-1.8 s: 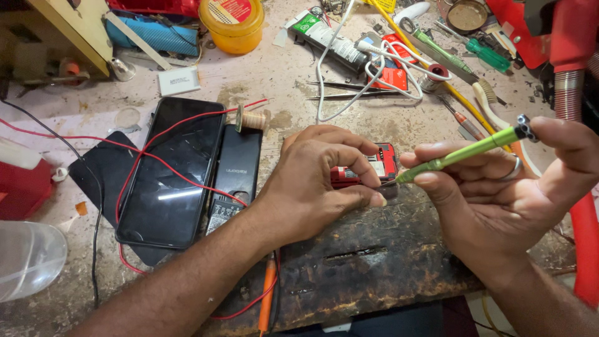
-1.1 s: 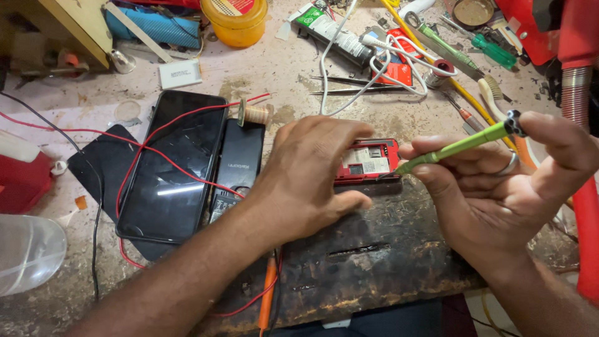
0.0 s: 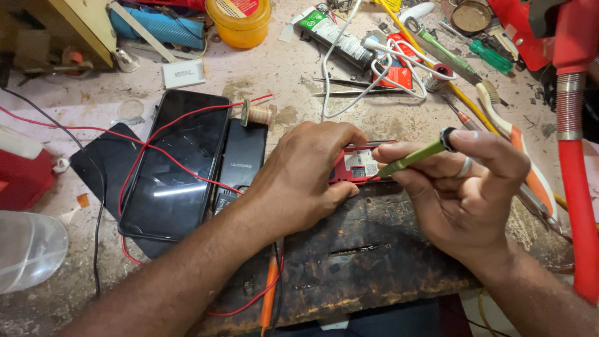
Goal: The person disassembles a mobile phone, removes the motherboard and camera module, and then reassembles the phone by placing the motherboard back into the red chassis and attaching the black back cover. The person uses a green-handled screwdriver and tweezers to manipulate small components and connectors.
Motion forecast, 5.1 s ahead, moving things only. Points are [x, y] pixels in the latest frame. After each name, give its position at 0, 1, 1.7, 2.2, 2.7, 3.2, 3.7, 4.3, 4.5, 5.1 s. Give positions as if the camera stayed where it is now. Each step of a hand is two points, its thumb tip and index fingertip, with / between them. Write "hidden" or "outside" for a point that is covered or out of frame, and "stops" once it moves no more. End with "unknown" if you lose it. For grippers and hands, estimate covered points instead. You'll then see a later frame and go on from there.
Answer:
red keypad phone: [358, 164] [356, 164] [355, 164] [353, 162] [348, 165] [349, 164] [348, 163] [353, 165] [346, 161] [346, 161]
light green precision screwdriver: [412, 158] [396, 150] [401, 154] [398, 148] [394, 154] [396, 152] [397, 145] [466, 127] [445, 135] [443, 135]
left hand: [352, 190]/[360, 144] [365, 194]/[361, 169] [365, 188]/[362, 165] [368, 197]/[350, 140] [361, 200]/[349, 139] [361, 196]/[348, 140] [361, 196]/[351, 139] [355, 197]/[353, 145] [346, 190]/[348, 163] [344, 189]/[350, 167]
right hand: [399, 172]/[456, 139] [387, 173]/[434, 132] [380, 178]/[430, 139] [387, 171]/[428, 130] [380, 173]/[425, 126] [382, 176]/[431, 128] [381, 175]/[437, 127] [427, 146]/[519, 108] [418, 154]/[496, 112] [419, 152]/[489, 108]

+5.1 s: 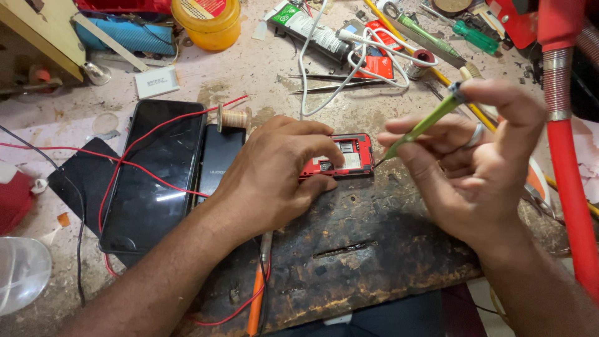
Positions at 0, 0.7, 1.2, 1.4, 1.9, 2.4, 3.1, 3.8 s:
red keypad phone: [333, 157] [337, 165] [333, 122] [325, 110] [340, 174] [339, 178] [323, 170] [319, 166]
light green precision screwdriver: [421, 127] [499, 87] [461, 93] [406, 102] [375, 155] stops
dark metal tweezers: [337, 83] [337, 83] [337, 83] [337, 83] [337, 83] [337, 83] [524, 156] [510, 163]
left hand: [333, 186]/[338, 163] [327, 141]/[320, 173] [322, 111]/[316, 111] [322, 133]/[310, 121] [341, 212]/[331, 176] [356, 214]/[357, 158] [366, 212]/[363, 161] [355, 202]/[364, 156]
right hand: [405, 144]/[471, 94] [477, 117]/[583, 73] [434, 113]/[514, 56] [392, 135]/[400, 111] [482, 153]/[494, 140] [378, 119]/[370, 99] [483, 159]/[493, 146] [455, 169]/[461, 141]

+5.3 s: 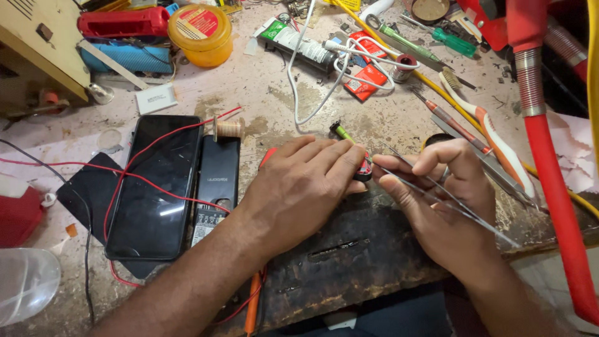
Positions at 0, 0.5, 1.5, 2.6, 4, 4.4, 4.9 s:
red keypad phone: [318, 167] [316, 167] [324, 166] [356, 204] [354, 208] [354, 209] [346, 212]
light green precision screwdriver: [348, 139] [348, 139] [348, 139] [348, 139] [398, 118] [383, 126] [373, 125]
dark metal tweezers: [447, 200] [476, 148] [383, 87] stops
left hand: [362, 189]/[357, 151] [354, 201]/[352, 150] [301, 193]/[302, 132] [357, 175]/[368, 146] [354, 169]/[362, 151] [354, 169]/[362, 151] [348, 169]/[354, 160]
right hand: [388, 181]/[420, 166] [417, 154]/[448, 124] [378, 163]/[380, 156] [377, 153]/[370, 135] [385, 137]/[450, 102] [373, 151]/[405, 106] [354, 154]/[401, 112]

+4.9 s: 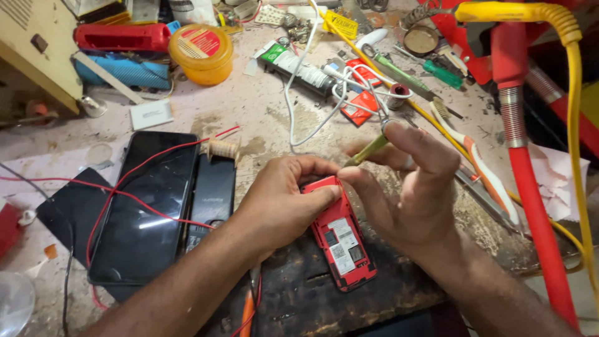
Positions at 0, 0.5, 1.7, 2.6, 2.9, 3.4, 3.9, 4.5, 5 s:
red keypad phone: [339, 233] [332, 236] [340, 226] [332, 207] [329, 216] [329, 212] [322, 211] [322, 213] [325, 208]
light green precision screwdriver: [369, 150] [367, 149] [371, 54] [417, 68] [344, 90] [424, 73] [427, 89] [452, 81] [515, 100]
white cable: [341, 86] [341, 86] [337, 85] [305, 74] stops
small solder wire spool: [397, 96] [397, 96] hidden [390, 92] [386, 91] [379, 88] stops
left hand: [341, 190]/[347, 181] [335, 192]/[342, 183] [336, 181]/[332, 163] [319, 178]/[310, 153] [324, 175]/[320, 162] [320, 170]/[319, 161] [314, 172]/[311, 159] [313, 174]/[313, 159] [314, 180]/[324, 159]
right hand: [348, 176]/[397, 139] [343, 175]/[393, 132] [354, 68]/[359, 70] [387, 88]/[384, 83] [338, 107]/[342, 101] [410, 84]/[403, 77] [429, 96]/[413, 78] [449, 93]/[439, 75] [488, 112]/[494, 107]

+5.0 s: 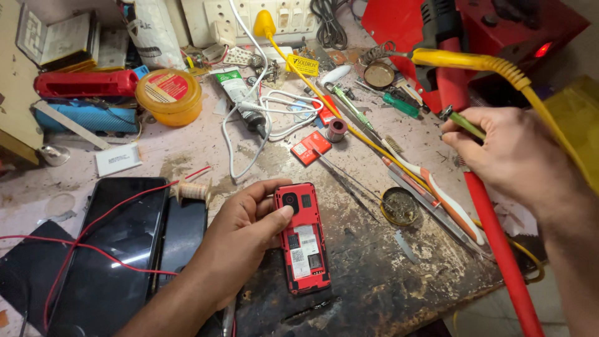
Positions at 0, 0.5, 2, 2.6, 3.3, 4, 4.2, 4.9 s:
red keypad phone: [302, 238] [305, 235] [231, 149] [178, 111] [240, 172] [313, 244] stops
light green precision screwdriver: [467, 125] [391, 121] [411, 154] [297, 206] [315, 185] [346, 182] [349, 187] [370, 166]
left hand: [290, 211]/[299, 188] [292, 209]/[299, 186] [197, 139]/[188, 119] [150, 116]/[122, 95] [222, 139]/[229, 126] [320, 216]/[326, 191] [321, 217]/[326, 193] [317, 214]/[322, 201]
right hand: [447, 136]/[452, 130] [407, 128]/[395, 119] [386, 196]/[394, 151] [288, 229]/[285, 217] [318, 200]/[317, 192] [331, 194]/[329, 183] [341, 200]/[335, 188] [358, 173]/[420, 143]

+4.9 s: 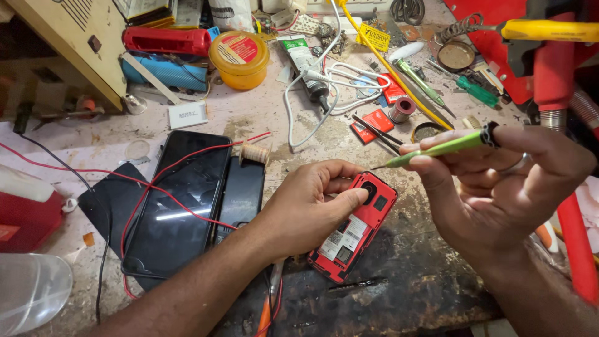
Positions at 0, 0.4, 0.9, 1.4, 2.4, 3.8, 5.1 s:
red keypad phone: [354, 227] [354, 228] [351, 228] [351, 228] [350, 226] [344, 143] [345, 167]
light green precision screwdriver: [435, 151] [424, 155] [414, 154] [405, 145] [399, 152] hidden [337, 207]
left hand: [364, 196]/[369, 183] [364, 196]/[371, 185] [362, 196]/[368, 186] [366, 197]/[370, 187] [364, 193]/[369, 186] [343, 156]/[336, 127] [349, 184]/[339, 163]
right hand: [418, 157]/[502, 130] [408, 168]/[488, 141] [395, 166]/[460, 131] [391, 161]/[451, 115] [381, 168]/[431, 133] [381, 156]/[359, 147] [358, 178]/[358, 160]

